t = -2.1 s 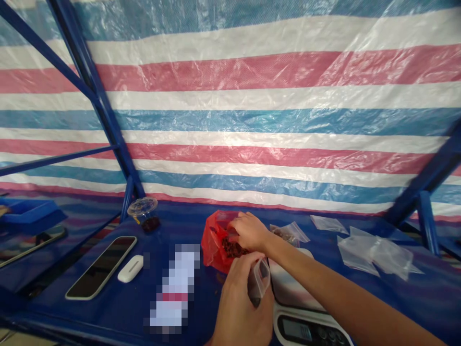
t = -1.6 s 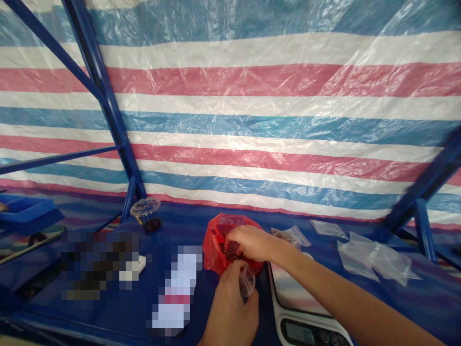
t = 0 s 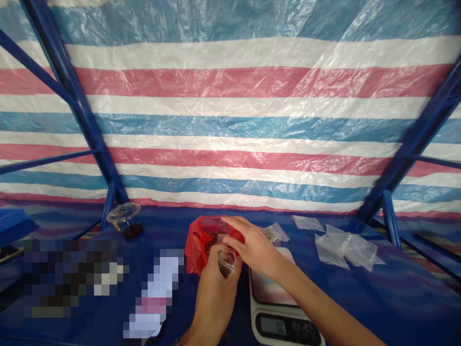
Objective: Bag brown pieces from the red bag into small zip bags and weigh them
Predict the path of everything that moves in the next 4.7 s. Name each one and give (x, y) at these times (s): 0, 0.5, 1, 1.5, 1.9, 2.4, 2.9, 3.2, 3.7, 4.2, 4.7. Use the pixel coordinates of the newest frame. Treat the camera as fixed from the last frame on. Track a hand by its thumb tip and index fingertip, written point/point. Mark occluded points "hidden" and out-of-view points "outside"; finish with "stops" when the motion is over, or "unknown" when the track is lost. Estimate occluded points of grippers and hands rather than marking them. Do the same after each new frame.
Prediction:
small clear zip bag of brown pieces: (227, 261) (266, 272) (279, 269) (279, 269) (279, 269) (279, 269) (279, 269) (271, 275) (234, 254) (219, 253) (238, 248)
left hand: (238, 253)/(234, 252) (274, 282)/(250, 242) (252, 279)/(252, 290) (254, 279)/(254, 293) (254, 278)/(253, 292) (259, 293)/(259, 311) (256, 285)/(260, 297) (249, 271)/(255, 274) (236, 254)/(239, 249) (226, 251)/(235, 252) (238, 264)/(239, 239)
right hand: (229, 236)/(219, 219) (279, 255)/(277, 260) (304, 246)/(298, 245) (300, 251)/(295, 247) (304, 248)/(297, 244) (296, 246)/(287, 241) (286, 250)/(282, 252) (280, 252)/(278, 255) (233, 228)/(233, 224) (221, 234)/(219, 232) (253, 238)/(252, 233)

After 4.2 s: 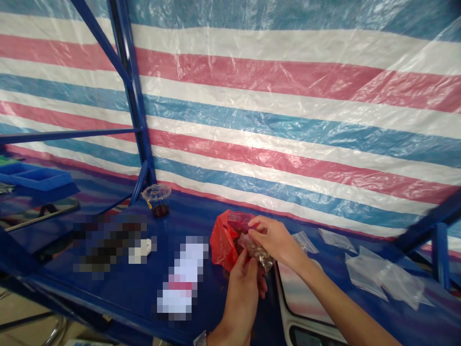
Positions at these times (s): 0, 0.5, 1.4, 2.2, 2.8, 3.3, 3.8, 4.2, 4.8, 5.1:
small clear zip bag of brown pieces: (256, 250) (283, 250) (317, 284) (315, 286) (301, 275) (298, 274) (300, 273) (302, 275) (299, 275) (307, 273)
left hand: (262, 249)/(263, 252) (275, 265)/(274, 240) (281, 274)/(288, 274) (284, 270)/(284, 261) (289, 263)/(283, 261) (289, 262)/(285, 261) (289, 263)/(287, 262) (292, 262)/(289, 262) (291, 264)/(290, 270) (287, 266)/(283, 249)
right hand: (251, 231)/(247, 229) (294, 242)/(289, 237) (334, 252)/(323, 253) (318, 257)/(310, 262) (307, 259)/(306, 257) (302, 261)/(297, 248) (305, 259)/(304, 257) (304, 260)/(302, 257) (300, 266)/(295, 250) (313, 249)/(313, 249)

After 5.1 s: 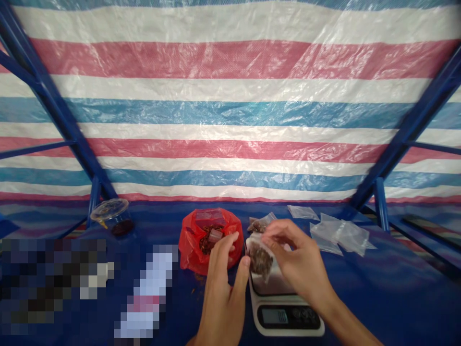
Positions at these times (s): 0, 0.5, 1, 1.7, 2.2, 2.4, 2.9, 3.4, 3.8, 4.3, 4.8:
small clear zip bag of brown pieces: (260, 258) (255, 226) (247, 224) (247, 220) (251, 220) stops
small clear zip bag: (303, 212) (303, 212) (303, 212) (303, 212) (303, 212) (303, 212) (297, 211) (295, 212) (292, 204) (241, 258) (237, 262)
left hand: (242, 256)/(240, 240) (234, 255)/(241, 243) (234, 253)/(243, 252) (200, 250)/(206, 239) (196, 254)/(199, 250) (194, 254)/(196, 253) (211, 258)/(219, 245) (227, 267)/(239, 258) (231, 267)/(245, 263) (249, 269)/(239, 239) (244, 271)/(239, 242)
right hand: (265, 233)/(268, 232) (264, 218)/(258, 219) (249, 216)/(249, 217) (254, 234)/(251, 234) (220, 232)/(213, 230) (244, 210)/(238, 210) (302, 213)/(299, 206) (303, 214)/(287, 205) (292, 202)/(286, 199) (246, 254)/(243, 249) (253, 263)/(248, 267)

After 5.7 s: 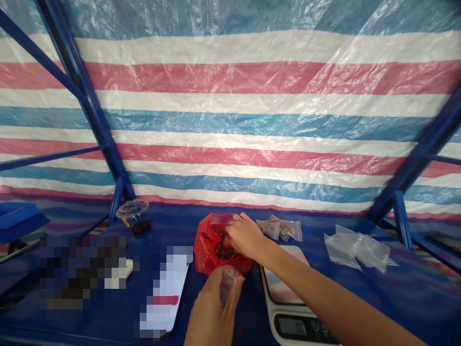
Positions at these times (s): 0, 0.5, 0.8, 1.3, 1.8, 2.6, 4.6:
small clear plastic scoop cup: (228, 239) (238, 238) (233, 242) (233, 246) (234, 249) (239, 250) (227, 245)
small clear zip bag: (230, 284) (247, 290) (250, 295) (254, 302) (256, 305) (231, 268) hidden
left hand: (235, 274)/(236, 274) (247, 298)/(247, 281) (249, 303)/(249, 287) (252, 312)/(254, 297) (254, 318)/(255, 298) (236, 268)/(232, 247) unknown
right hand: (228, 242)/(229, 236) (238, 241)/(237, 245) (238, 248)/(234, 253) (244, 255)/(233, 262) (248, 258)/(232, 264) (247, 250)/(235, 244) (232, 249)/(220, 247)

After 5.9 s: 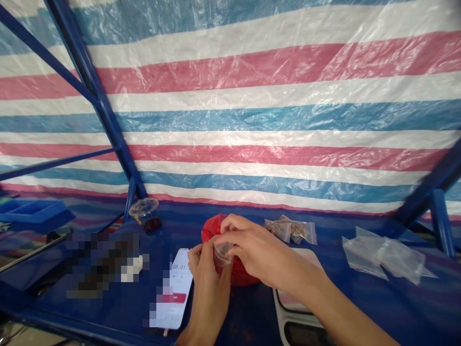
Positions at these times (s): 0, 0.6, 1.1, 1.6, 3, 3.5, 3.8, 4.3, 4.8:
small clear plastic scoop cup: (224, 247) (234, 235) (231, 242) (237, 241) (240, 236) (237, 241) (237, 249) (242, 243) (233, 244)
small clear zip bag: (221, 258) (216, 253) (209, 248) (207, 245) (216, 255) (227, 264) (224, 262) (220, 259) (226, 260)
left hand: (226, 254)/(222, 246) (223, 247)/(218, 244) (216, 234)/(221, 245) (216, 234)/(216, 233) (221, 250)/(217, 245) (233, 258)/(231, 257) unknown
right hand: (237, 248)/(212, 255) (244, 237)/(233, 238) (238, 244)/(226, 241) (237, 249)/(227, 245) (247, 239)/(238, 243) (245, 247)/(235, 249) (246, 253)/(231, 250) (249, 249)/(232, 248) (240, 249)/(227, 251)

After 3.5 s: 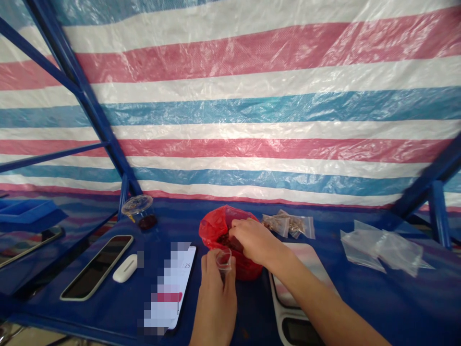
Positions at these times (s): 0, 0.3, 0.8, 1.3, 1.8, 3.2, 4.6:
small clear plastic scoop cup: (234, 237) (234, 246) (239, 239) (230, 241) (225, 239) (231, 240) (222, 246)
small clear zip bag: (224, 261) (221, 260) (216, 257) (222, 258) (218, 257) hidden (216, 257)
right hand: (242, 243)/(232, 245) (244, 249)/(229, 247) (247, 245)/(229, 245) (237, 247)/(223, 249) (235, 244)/(221, 249) (238, 245)/(226, 245) (228, 251)/(217, 253)

